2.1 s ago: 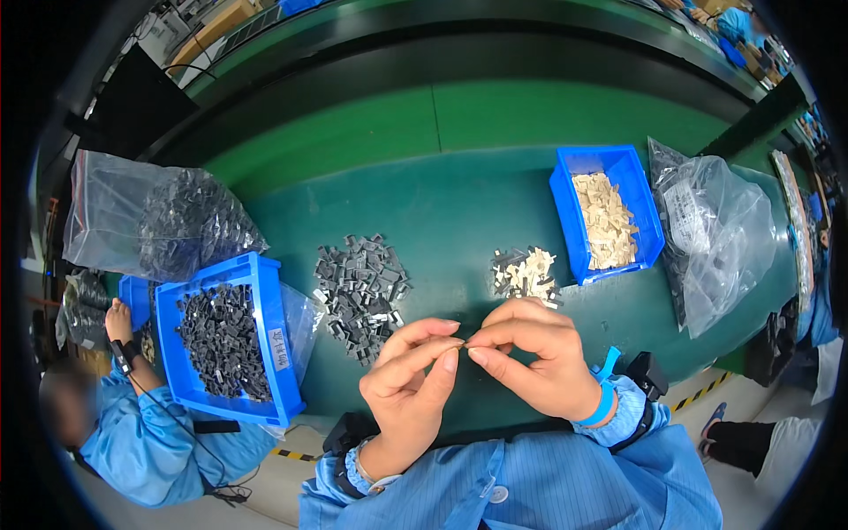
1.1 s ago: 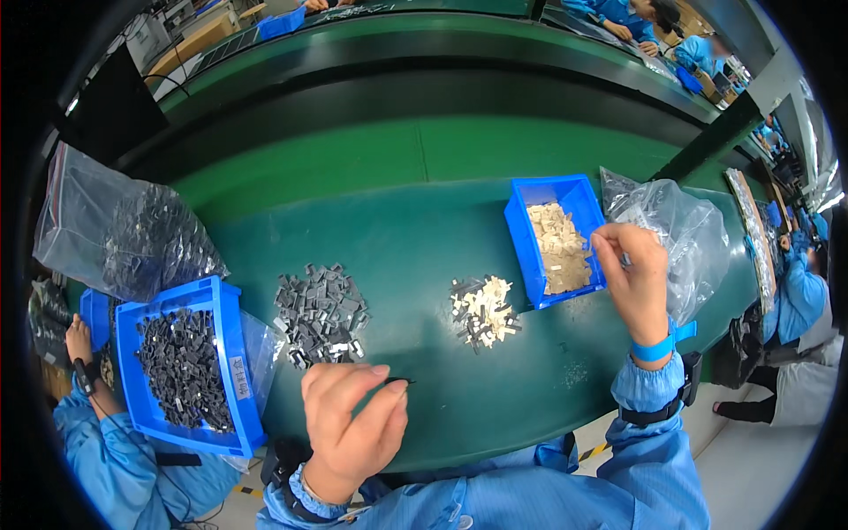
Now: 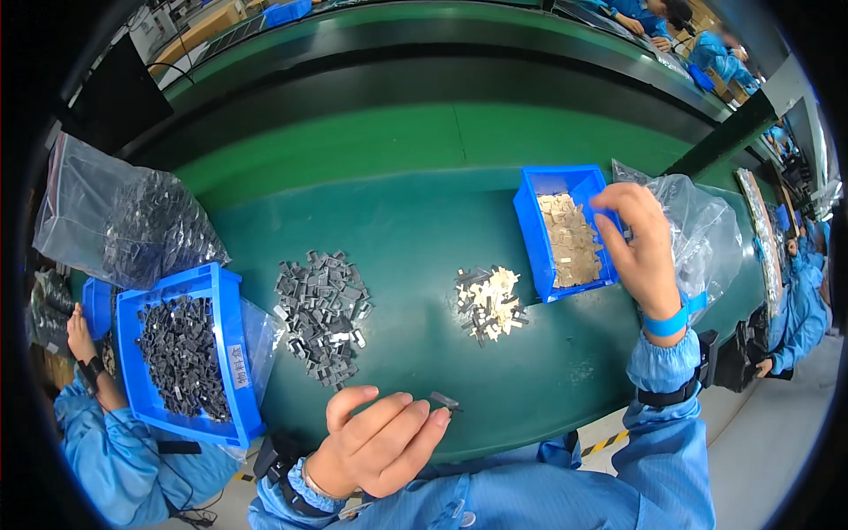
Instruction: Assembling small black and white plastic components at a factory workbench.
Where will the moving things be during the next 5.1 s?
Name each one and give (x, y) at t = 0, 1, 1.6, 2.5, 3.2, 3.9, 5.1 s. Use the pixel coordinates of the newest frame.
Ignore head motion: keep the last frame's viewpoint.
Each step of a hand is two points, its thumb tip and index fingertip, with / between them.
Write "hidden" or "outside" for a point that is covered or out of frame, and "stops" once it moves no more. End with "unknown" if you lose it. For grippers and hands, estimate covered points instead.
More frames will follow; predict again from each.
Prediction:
small black adhesive strip with beige backing: (445, 400) (473, 352) (475, 334) (451, 372) (451, 362) (444, 364) (443, 390)
left hand: (428, 422)/(443, 422) (438, 376)/(405, 319) (367, 307)/(360, 284) (421, 383)/(432, 363) (430, 395)/(424, 366) (433, 396)/(427, 369) (445, 405)/(441, 366)
right hand: (599, 218)/(602, 216) (480, 354)/(484, 352) (484, 331)/(487, 333) (444, 399)/(453, 366) (457, 378)/(455, 369) (449, 379)/(454, 370) (454, 391)/(459, 388)

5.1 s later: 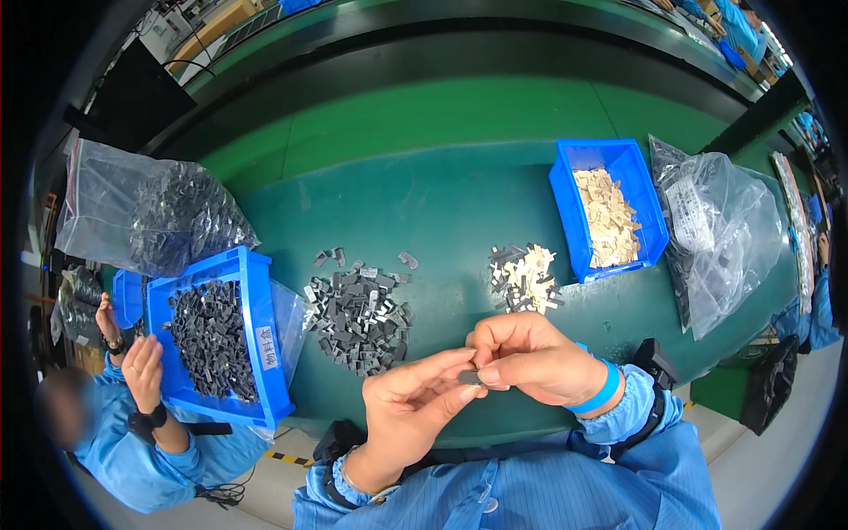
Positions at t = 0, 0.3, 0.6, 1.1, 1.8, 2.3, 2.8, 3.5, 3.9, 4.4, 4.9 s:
small black adhesive strip with beige backing: (470, 376) (467, 374) (467, 363) (363, 384) hidden hidden hidden hidden hidden hidden hidden
small dark grey plastic piece: (469, 378) (466, 376) (467, 365) (361, 385) hidden hidden hidden hidden hidden hidden hidden
small black adhesive strip with beige backing: hidden hidden hidden hidden hidden (526, 325) (486, 360) (480, 364) (480, 354) (477, 363) (471, 357)
left hand: (471, 391)/(469, 351) (469, 386)/(470, 353) (449, 379)/(461, 353) (344, 411)/(335, 377) (354, 382)/(342, 353) (480, 371)/(497, 346) (476, 369)/(494, 348) (483, 375)/(461, 311) (483, 372)/(488, 352) (478, 372)/(480, 364) (467, 371)/(474, 364)
right hand: (482, 377)/(487, 374) (477, 367)/(482, 371) (481, 359)/(476, 361) (504, 350)/(512, 336) (524, 318)/(522, 303) (522, 325)/(523, 314) (495, 374)/(501, 356) (489, 362)/(497, 351) (491, 361)/(492, 346) (490, 369)/(486, 354) (507, 336)/(502, 333)

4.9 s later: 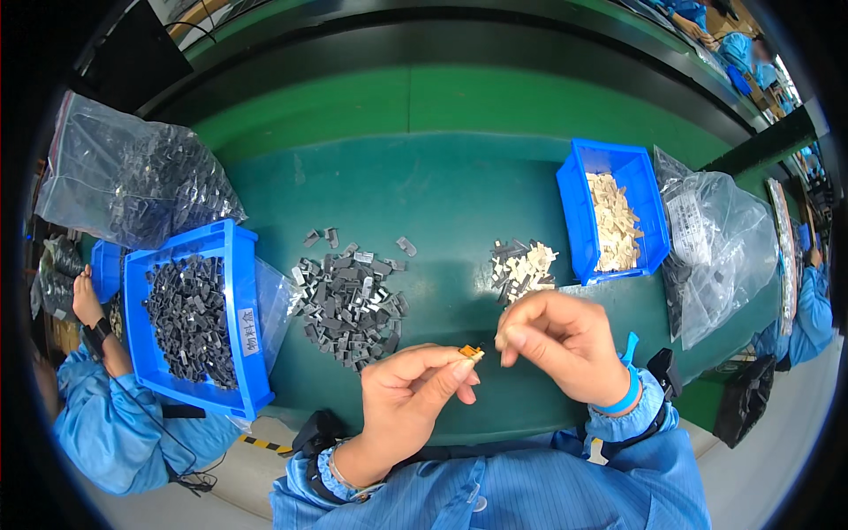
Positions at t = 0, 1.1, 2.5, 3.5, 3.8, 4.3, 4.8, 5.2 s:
small black adhesive strip with beige backing: (470, 352) (471, 352) (404, 346) (484, 381) (484, 381) (513, 303) (519, 287) (489, 345)
small dark grey plastic piece: (407, 246) (407, 246) (407, 246) (407, 246) (407, 246) (433, 256) (463, 268) (478, 357)
left hand: (466, 368)/(473, 360) (462, 367)/(464, 347) (395, 360)/(401, 343) (458, 397)/(472, 400) (459, 397)/(472, 401) (407, 278)/(404, 238) (450, 280)/(452, 269) (459, 366)/(469, 343)
right hand: (511, 334)/(505, 330) (481, 357)/(465, 352) (635, 247)/(635, 244) (514, 359)/(511, 350) (506, 380)/(506, 372) (523, 298)/(526, 297) (517, 320)/(534, 288) (483, 379)/(498, 336)

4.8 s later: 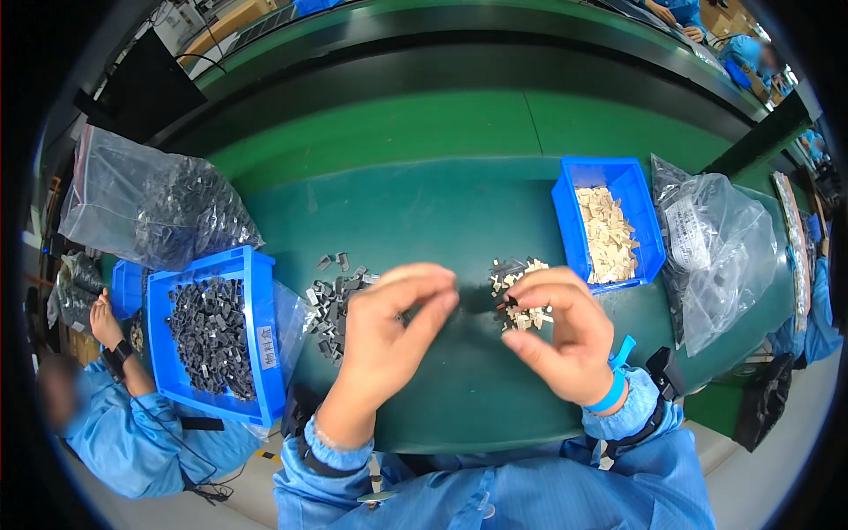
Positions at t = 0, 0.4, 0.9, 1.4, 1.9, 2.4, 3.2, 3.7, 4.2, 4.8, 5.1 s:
small black adhesive strip with beige backing: (507, 303) (479, 358) (474, 344) (467, 352) (464, 354) (465, 354) (467, 351) (469, 360) (470, 381) (465, 366) (355, 392)
small dark grey plastic piece: (457, 288) (468, 369) (466, 370) (452, 363) (453, 365) (456, 365) (459, 365) (457, 368) (466, 381) (463, 368) (349, 392)
left hand: (447, 299)/(448, 289) (453, 377)/(463, 356) (460, 391)/(465, 351) (457, 381)/(454, 344) (458, 383)/(455, 347) (460, 384)/(460, 348) (456, 384)/(459, 350) (453, 384)/(454, 354) (466, 395)/(467, 346) (450, 384)/(471, 366) (331, 416)/(330, 388)
right hand: (507, 334)/(521, 304) (476, 390)/(484, 349) (483, 368)/(485, 335) (478, 364)/(478, 358) (474, 367)/(476, 363) (471, 369)/(480, 359) (482, 361)/(482, 361) (475, 372)/(480, 352) (480, 384)/(488, 381) (475, 364)/(478, 361) (506, 350)/(510, 336)

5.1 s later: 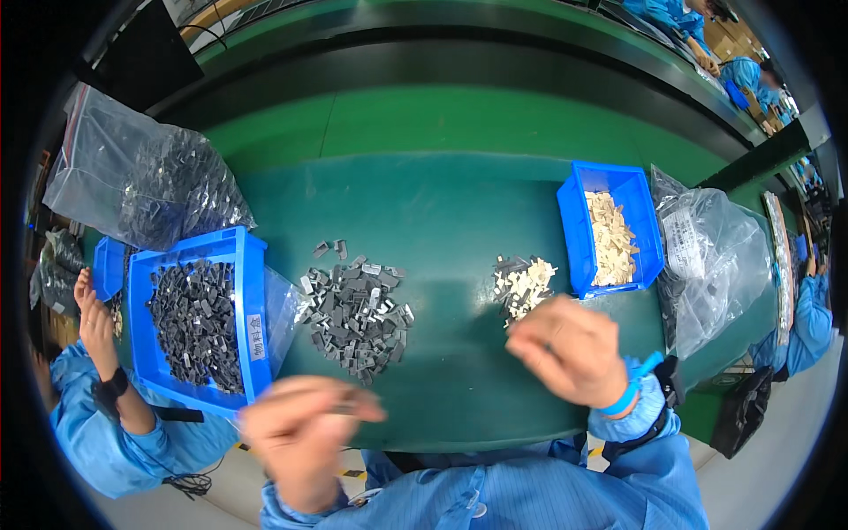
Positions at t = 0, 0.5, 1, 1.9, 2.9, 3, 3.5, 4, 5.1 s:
small black adhesive strip with beige backing: hidden hidden hidden hidden (482, 388) (472, 370) (466, 369) (458, 364) (465, 366)
left hand: (329, 423)/(328, 394) (262, 373)/(241, 331) (420, 381)/(423, 353) (436, 379)/(446, 355) (464, 400)/(483, 402) (465, 387)/(475, 376) (460, 384)/(466, 369) (448, 381)/(455, 368) (445, 375)/(455, 358)
right hand: (509, 350)/(515, 336) (506, 318)/(510, 299) (513, 312)/(515, 306) (505, 315)/(501, 304) (498, 394)/(494, 380) (491, 390)/(490, 373) (483, 373)/(485, 364) (477, 371)/(467, 365) (482, 367)/(472, 362)

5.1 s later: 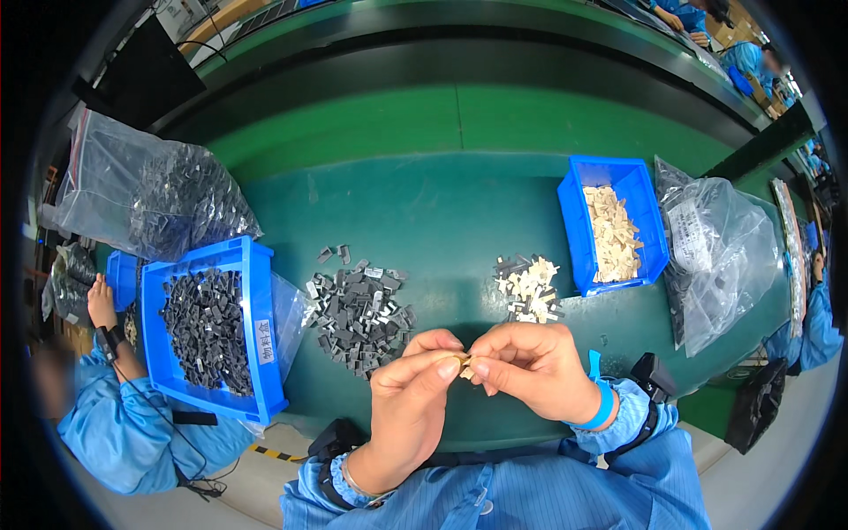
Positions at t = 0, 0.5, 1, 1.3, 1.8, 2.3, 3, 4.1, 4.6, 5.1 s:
small black adhesive strip with beige backing: (466, 362) (420, 373) (465, 392) (472, 401) (486, 314) (498, 306) (474, 349) (485, 346) (477, 344) (476, 346)
small dark grey plastic piece: hidden hidden hidden hidden hidden (435, 310) (473, 368) (465, 358) stops
left hand: (447, 370)/(456, 354) (414, 385)/(407, 372) (448, 414)/(467, 413) (454, 414)/(470, 414) (404, 335)/(391, 306) (427, 322)/(426, 310) (460, 372)/(475, 331) (458, 378)/(457, 347) (463, 379)/(460, 345) (466, 381)/(465, 349)
right hand: (483, 363)/(473, 358) (650, 222)/(654, 223) (494, 383)/(492, 375) (487, 397)/(488, 391) (502, 312)/(503, 308) (493, 333)/(499, 310) (478, 373)/(478, 330) (494, 358)/(493, 349) (485, 361)/(489, 356) (481, 365)/(486, 356)

